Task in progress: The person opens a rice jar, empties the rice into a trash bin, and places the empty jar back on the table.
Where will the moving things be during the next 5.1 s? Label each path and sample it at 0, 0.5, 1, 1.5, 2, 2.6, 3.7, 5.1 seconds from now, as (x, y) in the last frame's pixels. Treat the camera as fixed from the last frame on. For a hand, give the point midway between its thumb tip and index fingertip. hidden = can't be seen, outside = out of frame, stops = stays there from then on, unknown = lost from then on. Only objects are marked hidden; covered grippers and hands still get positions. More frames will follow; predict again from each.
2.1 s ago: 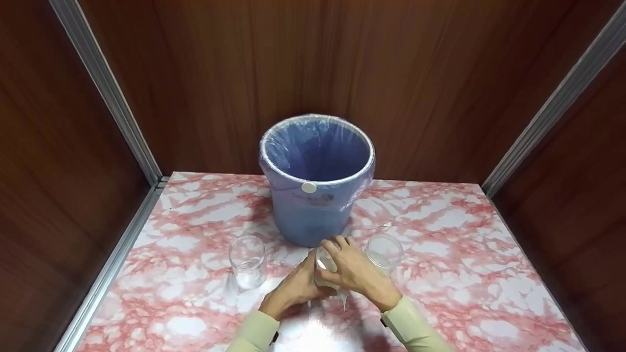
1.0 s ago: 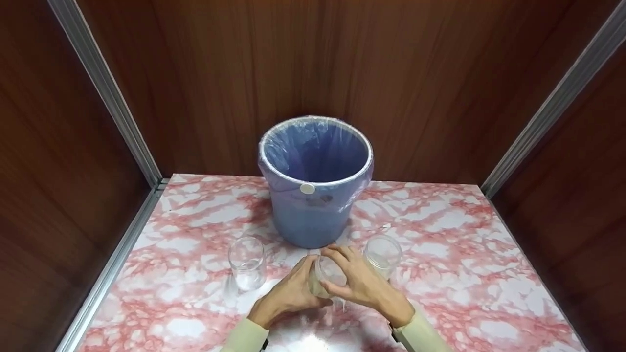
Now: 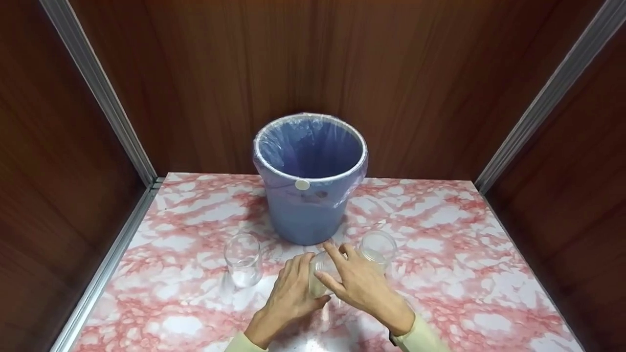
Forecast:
clear plastic rice jar: (315, 278) (312, 284) (314, 279) (311, 285) (310, 279) (310, 281) (310, 260) (283, 153)
clear round jar lid: (330, 271) (329, 280) (330, 273) (328, 279) (327, 272) (330, 274) (348, 264) (349, 314)
left hand: (327, 273) (326, 279) (326, 274) (323, 279) (320, 275) (322, 277) (314, 260) (285, 153)
right hand: (323, 255) (317, 281) (323, 257) (316, 277) (321, 260) (324, 259) (343, 254) (339, 312)

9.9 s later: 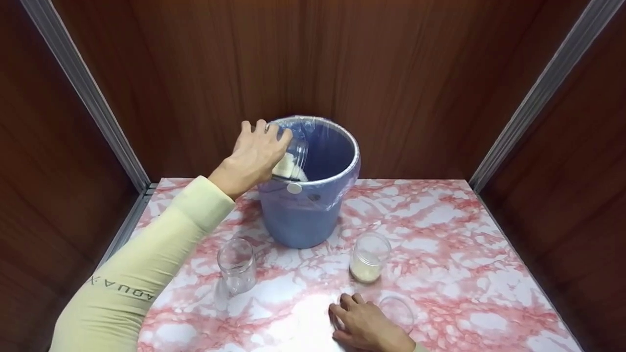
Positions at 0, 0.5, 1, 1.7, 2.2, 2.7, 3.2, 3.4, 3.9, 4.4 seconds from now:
clear plastic rice jar: (287, 154) (289, 154) (291, 152) (294, 151) (294, 148) (299, 148) (298, 147) (299, 149) (293, 141) (285, 134)
left hand: (281, 147) (285, 146) (287, 143) (294, 142) (305, 142) (318, 160) (318, 154) (319, 162) (297, 134) (289, 134)

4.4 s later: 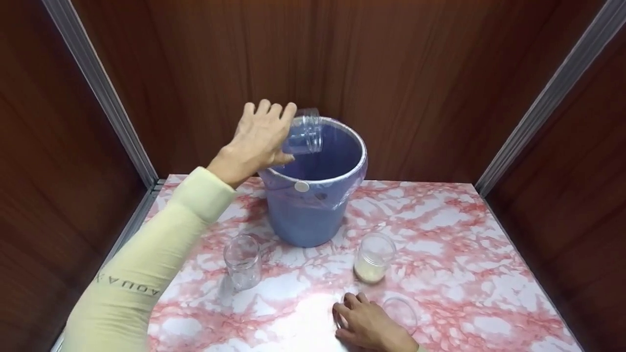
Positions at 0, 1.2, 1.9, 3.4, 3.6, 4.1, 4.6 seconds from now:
clear plastic rice jar: (294, 133) (280, 179) (279, 212) (284, 268) stops
left hand: (298, 134) (284, 179) (286, 212) (289, 266) stops
right hand: (341, 319) (344, 295) (357, 271) (367, 245) stops

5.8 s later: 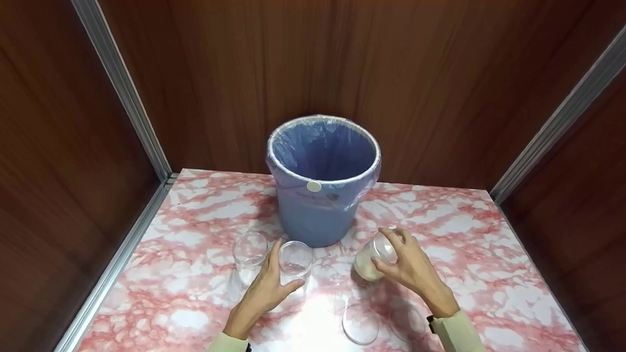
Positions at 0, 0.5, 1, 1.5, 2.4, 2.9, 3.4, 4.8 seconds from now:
clear plastic rice jar: (376, 258) (365, 254) (351, 259) (351, 266) (348, 275) (345, 278) (343, 278) (342, 287)
clear round jar lid: (388, 245) (383, 244) (373, 249) (366, 254) (365, 266) (362, 271) (363, 273) (360, 279)
left hand: (297, 255) (311, 250) (339, 262) (354, 266) (357, 272) (353, 278) (348, 277) (350, 284)
right hand: (380, 241) (377, 238) (368, 240) (361, 247) (358, 255) (356, 261) (356, 259) (352, 274)

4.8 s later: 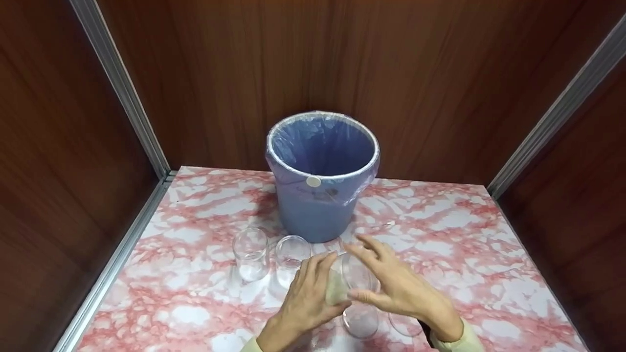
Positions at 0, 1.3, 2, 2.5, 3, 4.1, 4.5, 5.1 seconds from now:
clear plastic rice jar: (342, 280) (330, 277) (305, 236) (290, 209) (284, 191) (280, 154) (281, 147) (284, 144)
clear round jar lid: (360, 272) (346, 269) (350, 271) (326, 300) (317, 309) (322, 315) stops
left hand: (350, 278) (339, 275) (310, 234) (295, 209) (288, 191) (282, 155) (284, 148) (285, 143)
right hand: (352, 267) (356, 266) (347, 263) (319, 291) (310, 308) (315, 319) stops

